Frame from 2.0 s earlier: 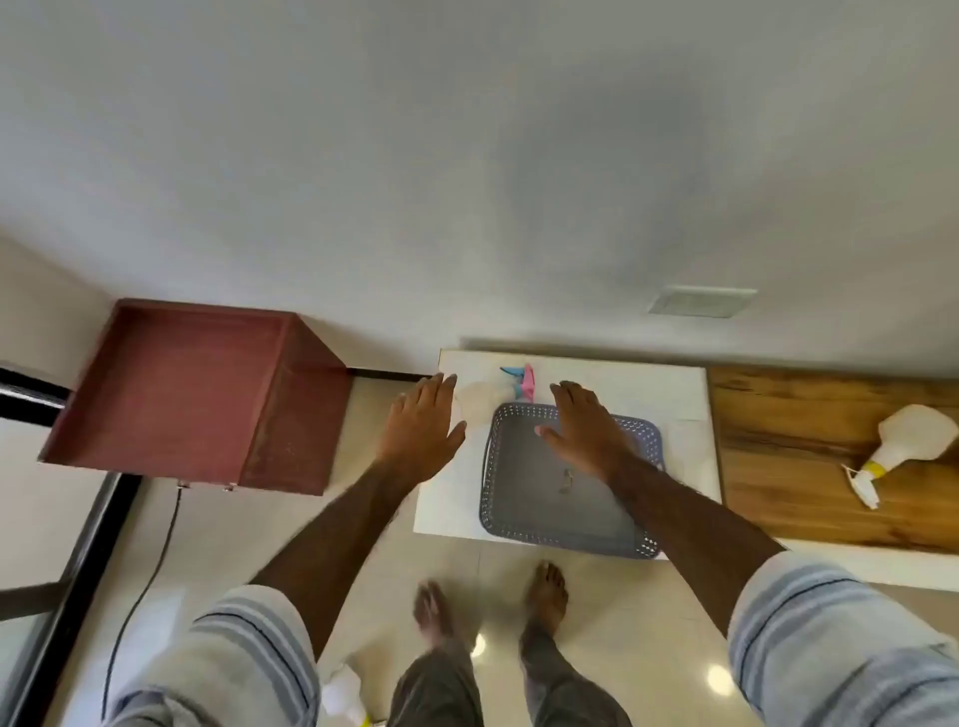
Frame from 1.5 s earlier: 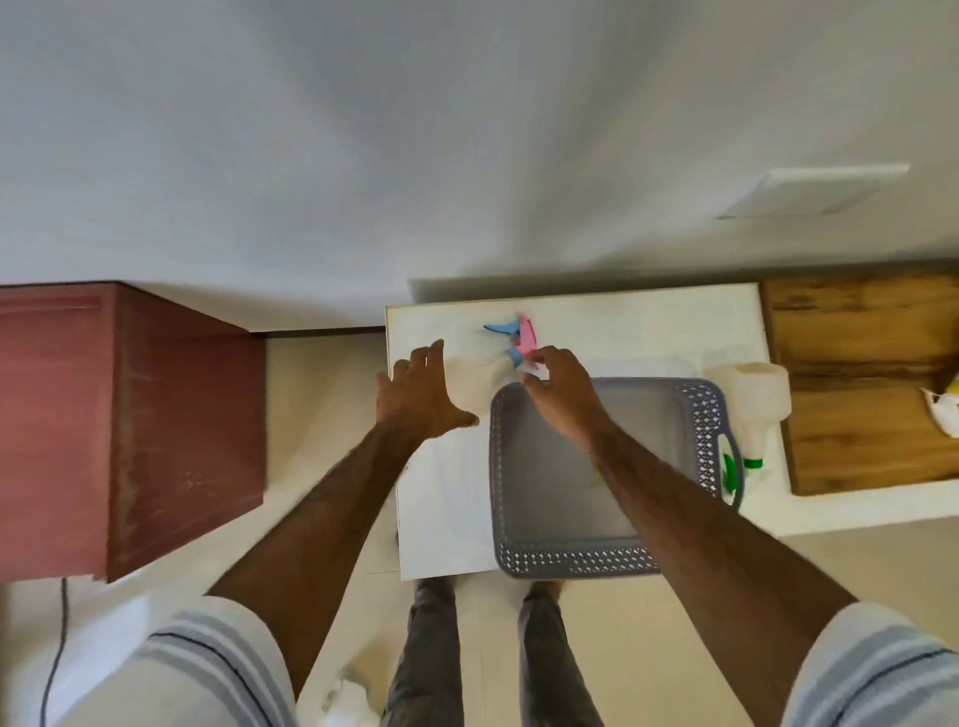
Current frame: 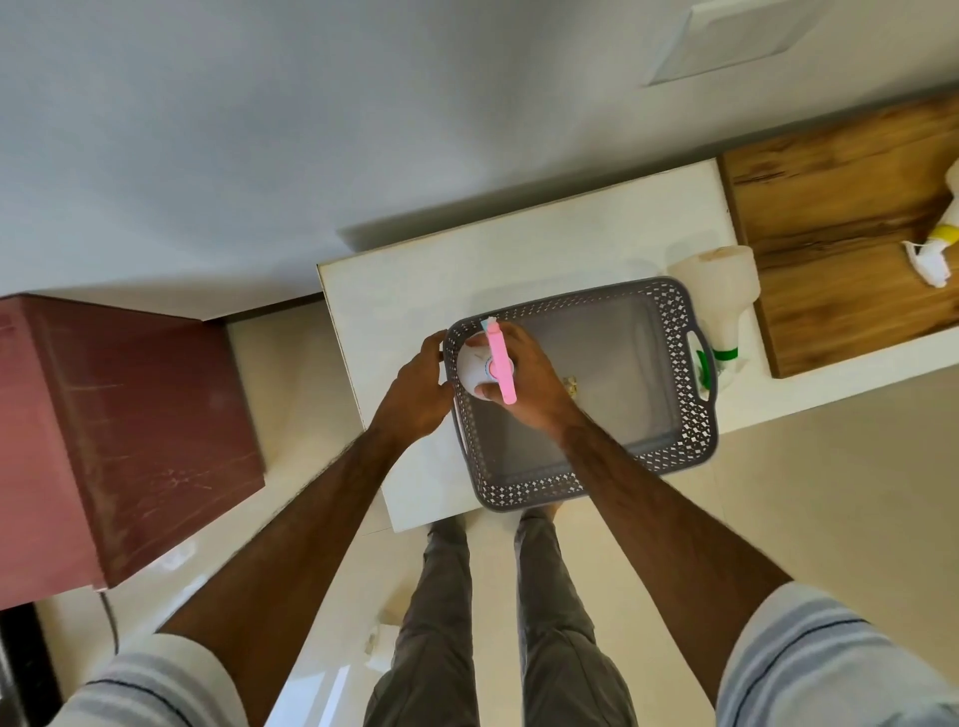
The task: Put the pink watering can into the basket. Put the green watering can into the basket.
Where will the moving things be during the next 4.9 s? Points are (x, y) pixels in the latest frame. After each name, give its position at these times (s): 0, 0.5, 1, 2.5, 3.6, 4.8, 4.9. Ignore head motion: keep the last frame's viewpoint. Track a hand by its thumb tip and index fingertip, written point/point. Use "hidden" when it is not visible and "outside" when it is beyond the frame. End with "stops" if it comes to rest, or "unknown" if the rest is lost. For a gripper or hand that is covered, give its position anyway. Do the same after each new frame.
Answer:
spray bottle with green collar: (719, 300) (719, 300) (706, 304) (585, 354) (559, 349) (551, 354) (551, 354)
left hand: (462, 380)/(448, 333) (539, 313)/(581, 293) (691, 345)/(690, 324) (464, 449)/(460, 417) (484, 403)/(466, 370) (892, 296)/(891, 249) (876, 295)/(881, 245)
right hand: (476, 398)/(477, 344) (678, 346)/(676, 333) (712, 329)/(752, 268) (612, 370)/(597, 334) (588, 370)/(571, 336) outside outside

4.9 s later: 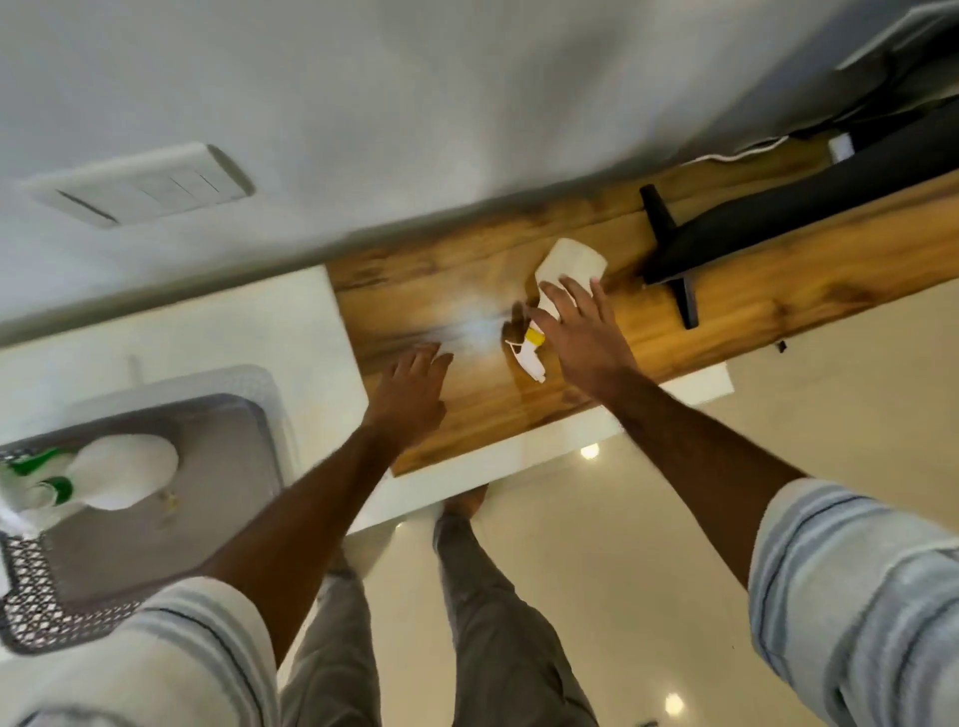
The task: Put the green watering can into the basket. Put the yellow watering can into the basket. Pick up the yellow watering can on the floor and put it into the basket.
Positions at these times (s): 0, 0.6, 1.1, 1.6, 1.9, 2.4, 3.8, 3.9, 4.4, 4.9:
spray bottle with white head and yellow collar: (562, 285) (546, 322) (328, 445) (203, 462) (228, 441) (230, 440) (234, 426) stops
left hand: (437, 403)/(448, 353) (444, 413)/(425, 355) (275, 474)/(270, 440) (15, 604)/(15, 575) (21, 594)/outside (28, 586)/outside outside outside outside outside
right hand: (563, 355)/(536, 310) (517, 338)/(506, 310) (278, 422)/(287, 395) (133, 513)/(138, 465) (162, 491)/(164, 445) (162, 491)/(177, 438) outside outside outside outside

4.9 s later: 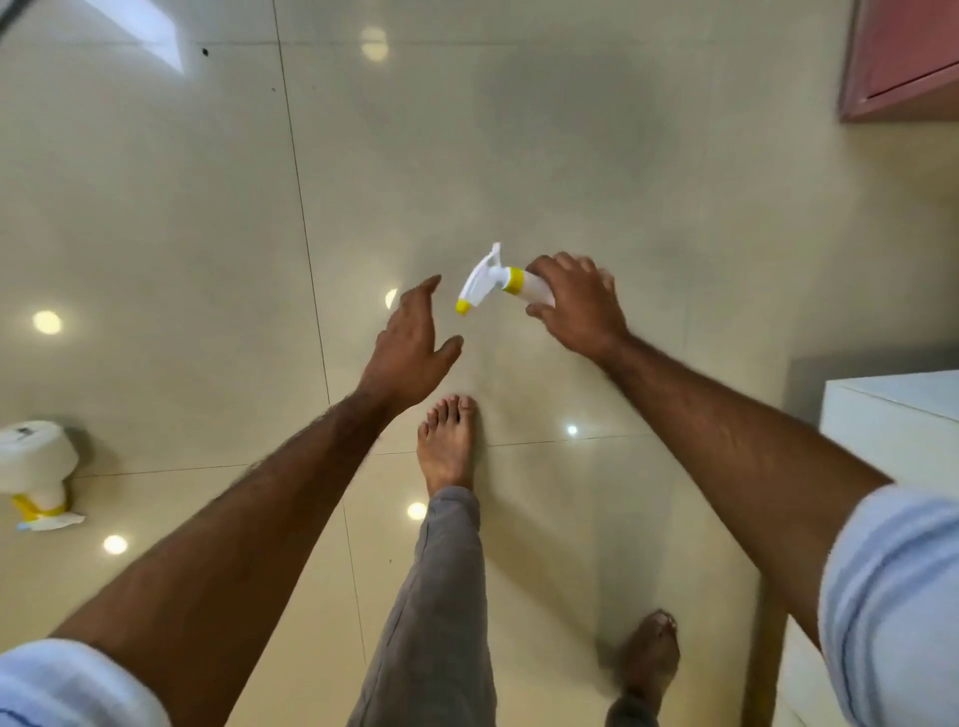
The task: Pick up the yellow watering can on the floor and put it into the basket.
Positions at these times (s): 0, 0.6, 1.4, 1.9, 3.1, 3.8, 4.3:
spray bottle with yellow nozzle and collar: (547, 289) outside outside outside outside stops

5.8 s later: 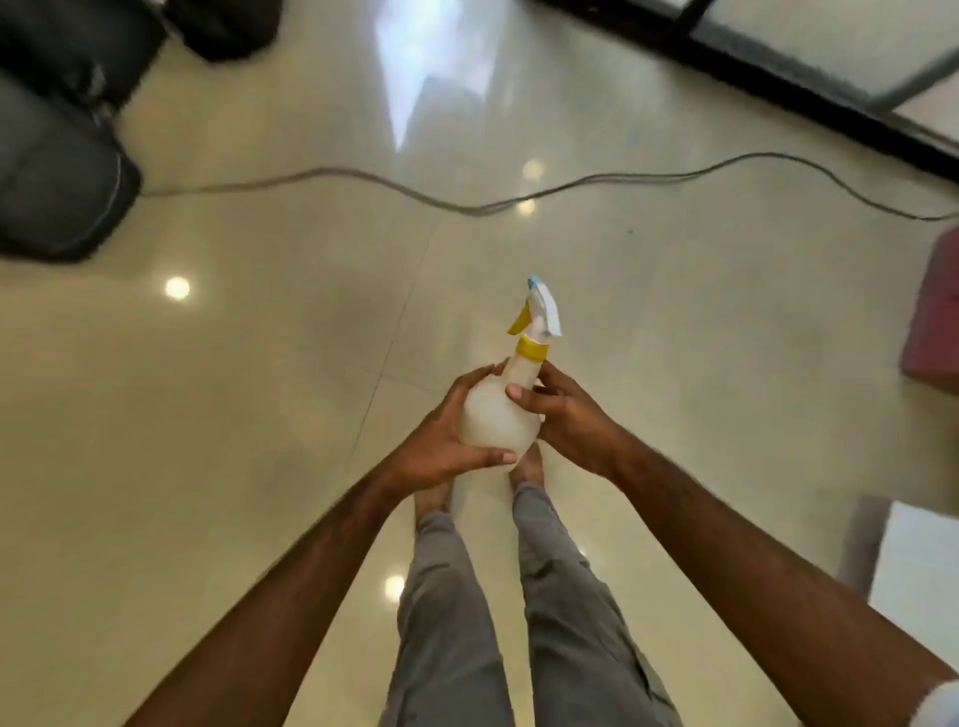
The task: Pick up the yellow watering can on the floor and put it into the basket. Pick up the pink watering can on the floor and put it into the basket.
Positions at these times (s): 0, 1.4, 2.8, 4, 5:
spray bottle with yellow trigger and blue nozzle: (506, 405) outside outside stops
left hand: (518, 458)/(496, 369) outside outside outside outside
right hand: (507, 392)/(501, 373) outside outside outside outside

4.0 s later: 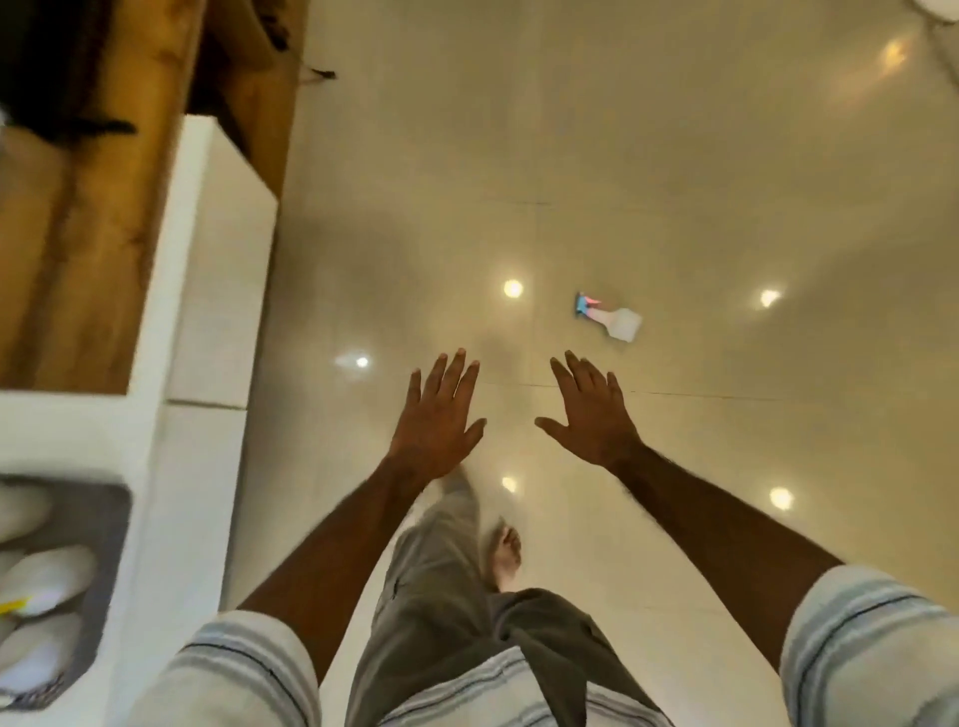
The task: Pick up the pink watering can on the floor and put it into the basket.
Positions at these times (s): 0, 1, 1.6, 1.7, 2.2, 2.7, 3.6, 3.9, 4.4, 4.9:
spray bottle with blue head and pink trigger: (614, 319) (614, 319) (621, 299) (629, 281) (604, 226) (310, 500) outside (4, 531) (68, 510) (63, 515)
left hand: (485, 418)/(472, 362) (589, 319)/(588, 296) (620, 296)/(605, 289) (637, 268)/(620, 266) (613, 165)/(613, 174) (249, 490)/(267, 461) outside outside outside outside
right hand: (538, 416)/(558, 360) (612, 326)/(620, 299) (627, 310)/(632, 289) (638, 289)/(640, 265) (650, 142)/(625, 127) (160, 433)/(139, 425) outside outside outside outside

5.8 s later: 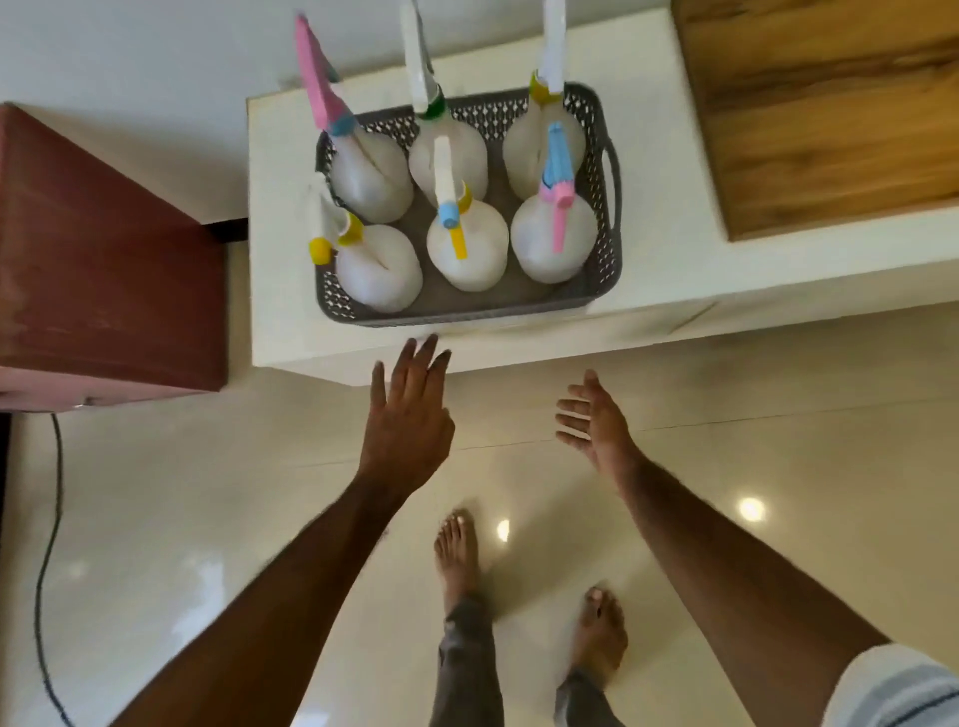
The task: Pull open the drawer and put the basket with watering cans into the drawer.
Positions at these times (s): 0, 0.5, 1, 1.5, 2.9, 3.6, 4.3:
white drawer: (502, 345) (505, 338) (498, 344) (498, 390) (503, 466) (496, 480) (496, 480)
left hand: (442, 417)/(440, 356) (449, 380)/(464, 335) (464, 391)/(468, 349) (474, 476)/(472, 405) (473, 635)/(492, 592) (255, 262)/(251, 232) (326, 215)/(330, 203)
right hand: (584, 375)/(564, 394) (578, 354)/(539, 351) (565, 382)/(545, 387) (528, 440)/(552, 374) (566, 627)/(580, 565) (658, 230)/(675, 207) (589, 178)/(603, 164)

